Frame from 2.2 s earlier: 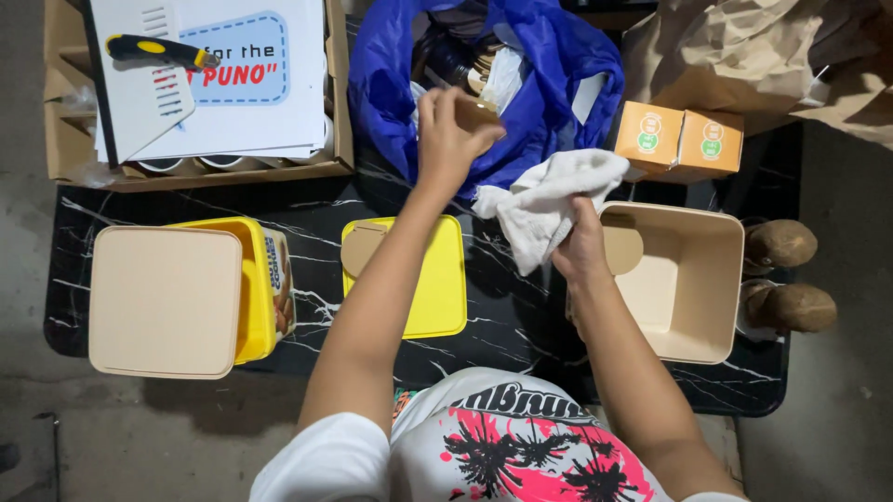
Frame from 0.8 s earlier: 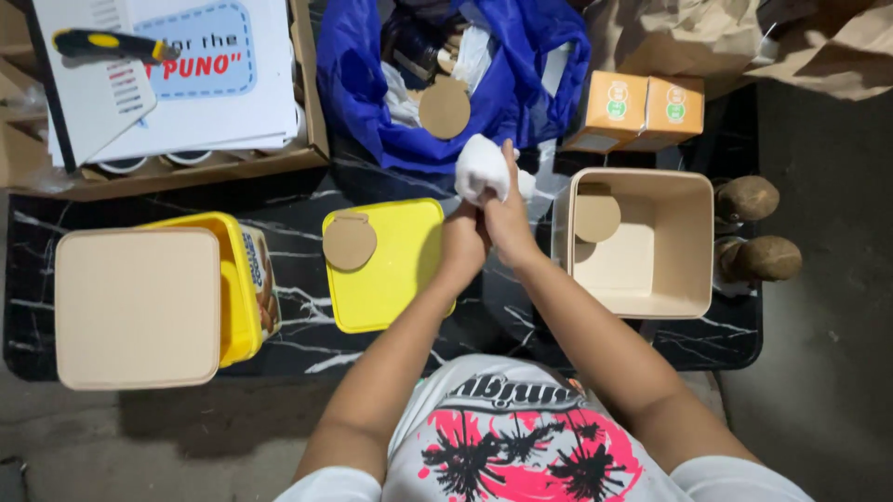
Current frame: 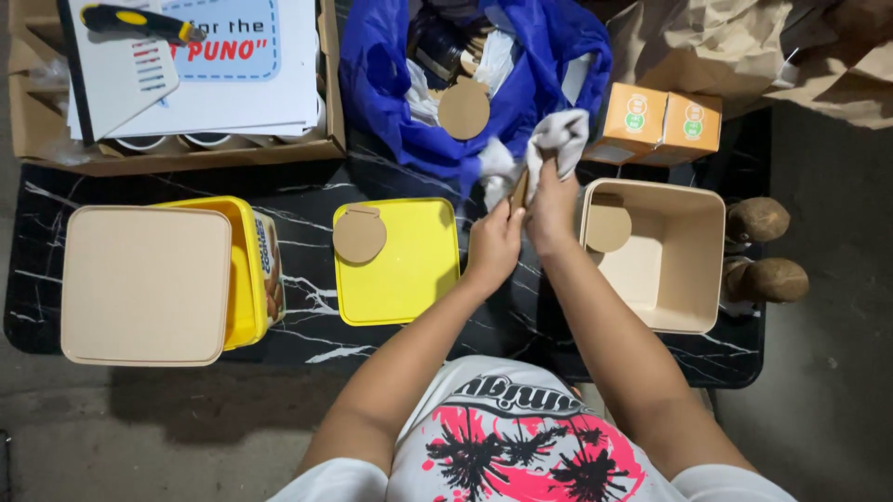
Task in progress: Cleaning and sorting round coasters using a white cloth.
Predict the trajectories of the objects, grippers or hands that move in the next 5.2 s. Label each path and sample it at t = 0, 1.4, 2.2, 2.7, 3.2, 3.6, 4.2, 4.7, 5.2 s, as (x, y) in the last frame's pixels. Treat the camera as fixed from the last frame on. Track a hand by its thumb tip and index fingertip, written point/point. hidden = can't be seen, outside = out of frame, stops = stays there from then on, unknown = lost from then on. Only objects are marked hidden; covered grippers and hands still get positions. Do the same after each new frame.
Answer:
white cloth: (547, 145) (551, 152) (547, 156) (560, 162) (532, 156) (536, 146) (540, 154) (551, 152) (563, 161)
round brown coaster: (520, 190) (528, 189) (495, 150) (496, 166) (488, 161) (482, 157) (348, 218) (351, 220) (355, 223)
left hand: (519, 206)/(517, 203) (530, 203)/(526, 193) (489, 175)/(494, 168) (489, 187)/(500, 181) (498, 196)/(497, 186) (470, 158)/(476, 147) (334, 214)/(330, 197) (362, 191)/(357, 184) (428, 155)/(419, 150)
right hand: (547, 149)/(540, 145) (548, 142)/(542, 142) (508, 176)/(511, 160) (547, 160)/(531, 152) (507, 179)/(516, 156) (505, 162)/(513, 141) (518, 161)/(526, 149) (531, 159)/(541, 143) (556, 178)/(551, 146)

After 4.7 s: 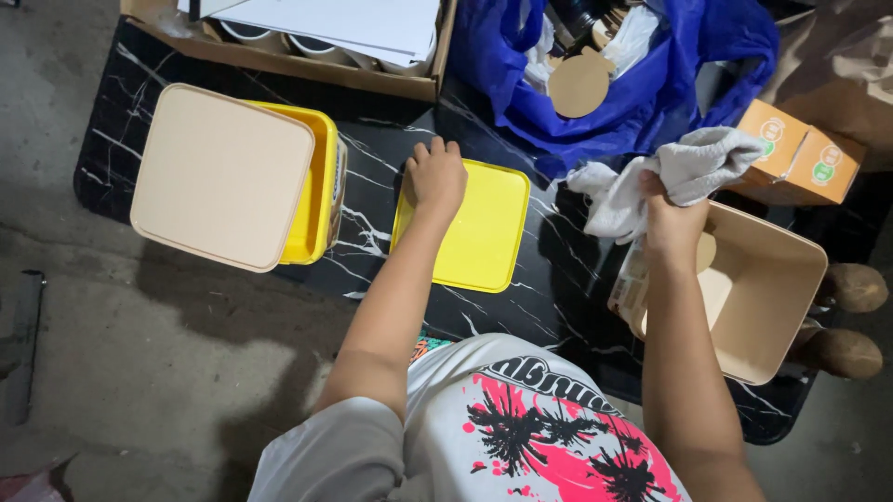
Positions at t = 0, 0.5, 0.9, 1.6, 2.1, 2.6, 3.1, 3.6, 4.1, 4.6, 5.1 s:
white cloth: (670, 173) (679, 186) (693, 196) (661, 153) (638, 150) (630, 157) (628, 164) (659, 150) (645, 157) (706, 174) (694, 161)
round brown coaster: (579, 84) (579, 84) (592, 97) hidden hidden hidden hidden (609, 163) (590, 155) (639, 193) (635, 178)
left hand: (453, 158)/(450, 149) (538, 140)/(530, 133) (587, 112)/(578, 63) (630, 187)/(627, 175) (614, 182)/(614, 172) (603, 174)/(601, 173) (600, 176)/(599, 169) (601, 180)/(600, 170) (599, 161)/(589, 135) (635, 202)/(633, 190) (631, 185)/(624, 179)
right hand: (645, 175)/(660, 161) (666, 202)/(671, 167) (701, 215)/(695, 183) (645, 160)/(630, 153) (633, 166)/(662, 150) (618, 169)/(628, 159) (616, 168)/(649, 150) (637, 156)/(616, 156) (616, 174)/(624, 157) (683, 163)/(680, 154) (667, 155)/(653, 152)

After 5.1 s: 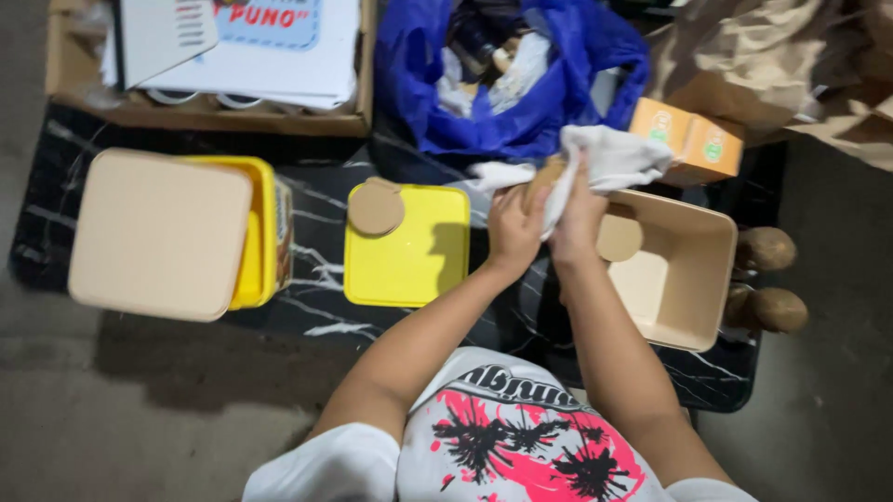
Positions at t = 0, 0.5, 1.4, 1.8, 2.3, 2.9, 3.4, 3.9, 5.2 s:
white cloth: (597, 159) (593, 174) (596, 172) (588, 169) (505, 192) (527, 184) (557, 192) (531, 177) (569, 199)
round brown coaster: (544, 183) (366, 200) (324, 206) (341, 217) (403, 222) (470, 202) (509, 178) (471, 193) (398, 208)
left hand: (543, 189)/(538, 185) (358, 199)/(349, 192) (307, 199)/(319, 191) (349, 194)/(366, 192) (419, 188)/(443, 194) (462, 175)/(464, 171) (431, 212)/(428, 209) (466, 194)/(460, 175) (503, 111)/(499, 99)
right hand: (573, 158)/(563, 156) (587, 165)/(589, 152) (585, 166)/(585, 154) (577, 165)/(582, 149) (512, 179)/(506, 187) (506, 211)/(502, 186) (542, 189)/(538, 169) (512, 198)/(509, 179) (585, 189)/(572, 178)

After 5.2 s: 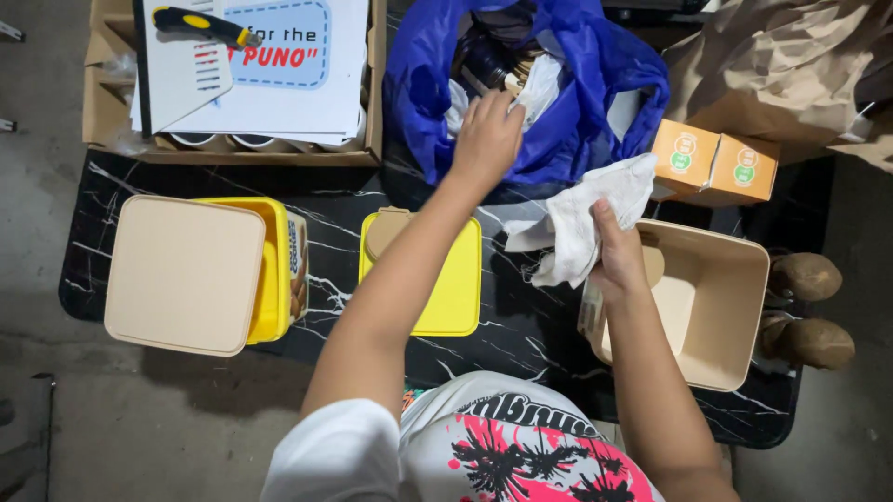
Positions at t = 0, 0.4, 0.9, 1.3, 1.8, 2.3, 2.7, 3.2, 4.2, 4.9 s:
white cloth: (586, 212) (579, 211) (576, 211) (590, 215) (587, 221) (593, 230) (597, 209) (588, 164) (600, 172) (609, 180)
stack of brown coasters: hidden hidden hidden hidden (472, 71) (533, 80) (515, 102) (492, 95) stops
left hand: (516, 121)/(513, 108) (452, 136)/(450, 137) (456, 135)/(453, 125) (458, 127)/(453, 123) (455, 74)/(448, 50) (518, 70)/(502, 64) (490, 116)/(483, 118) (544, 224)/(536, 219) (552, 228)/(558, 198) (543, 209)/(544, 200)
right hand: (602, 202)/(590, 189) (589, 203)/(578, 192) (587, 203)/(579, 188) (600, 207)/(594, 190) (601, 213)/(591, 197) (611, 216)/(602, 199) (610, 206)/(596, 191) (563, 170)/(552, 173) (583, 174)/(571, 168) (578, 177)/(567, 175)

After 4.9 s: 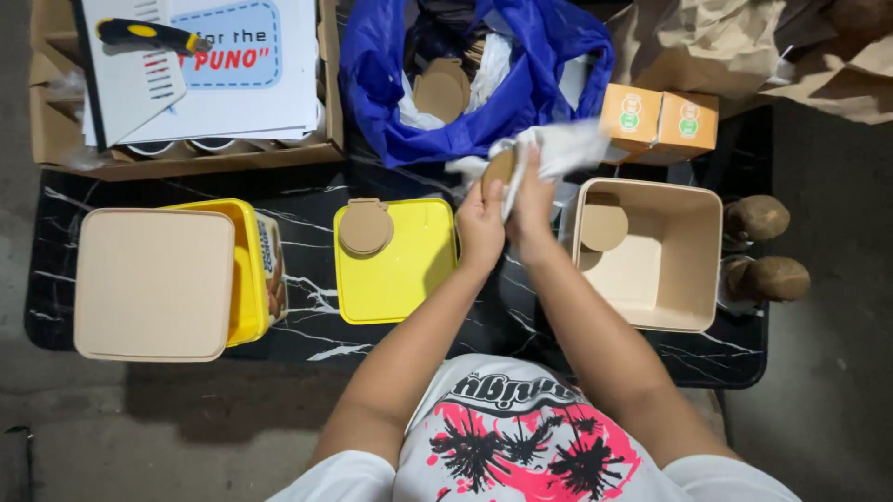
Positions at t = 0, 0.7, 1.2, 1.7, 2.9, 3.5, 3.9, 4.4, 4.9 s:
white cloth: (558, 149) (555, 157) (560, 152) (547, 147) (518, 147) (527, 156) (532, 155) (533, 161) (531, 130)
round brown coaster: (498, 173) (496, 159) (493, 166) hidden (456, 182) (354, 210) (360, 222) stops
round brown coaster: hidden hidden hidden hidden hidden hidden hidden (432, 61) (457, 98)
left hand: (499, 184)/(499, 175) (487, 170)/(495, 161) (493, 178)/(469, 150) (496, 184)/(491, 160) (482, 231)/(486, 220) (332, 210)/(321, 209) (434, 106)/(428, 91) (434, 68)/(438, 61) (498, 166)/(493, 147)
right hand: (528, 149)/(519, 149) (527, 152)/(522, 142) (517, 162)/(526, 146) (515, 167)/(514, 150) (491, 163)/(490, 151) (525, 134)/(525, 123) (530, 147)/(529, 136) (545, 152)/(534, 145) (524, 145)/(507, 142)

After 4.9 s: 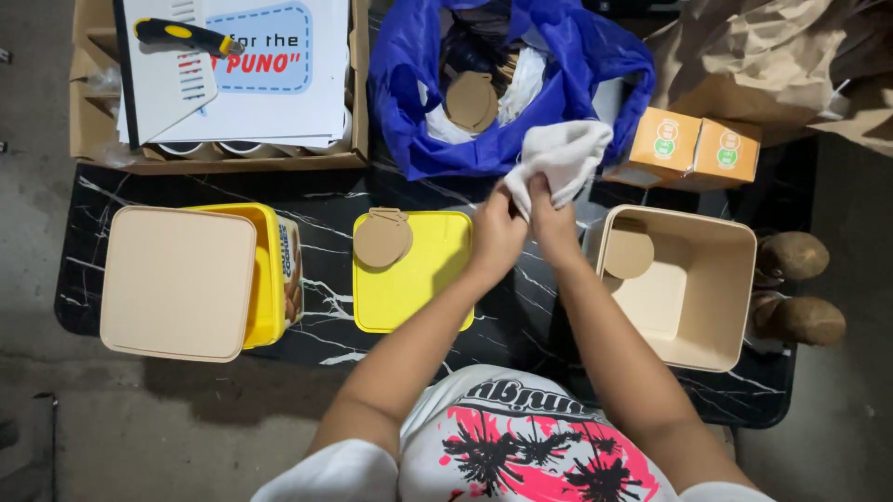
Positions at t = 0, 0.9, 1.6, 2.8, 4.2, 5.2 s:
white cloth: (561, 159) (598, 161) (601, 183) (572, 162) (580, 173) (554, 171)
round brown coaster: (488, 121) (534, 201) (543, 200) (540, 216) hidden hidden
left hand: (526, 197)/(522, 177) (537, 216)/(541, 216) (534, 214)/(540, 213) (536, 234)/(532, 225) (524, 177)/(530, 179) (526, 204)/(537, 200)
right hand: (553, 175)/(535, 168) (565, 168)/(563, 166) (604, 185)/(580, 171) (569, 158)/(554, 157) (548, 195)/(553, 173) (531, 187)/(533, 176)

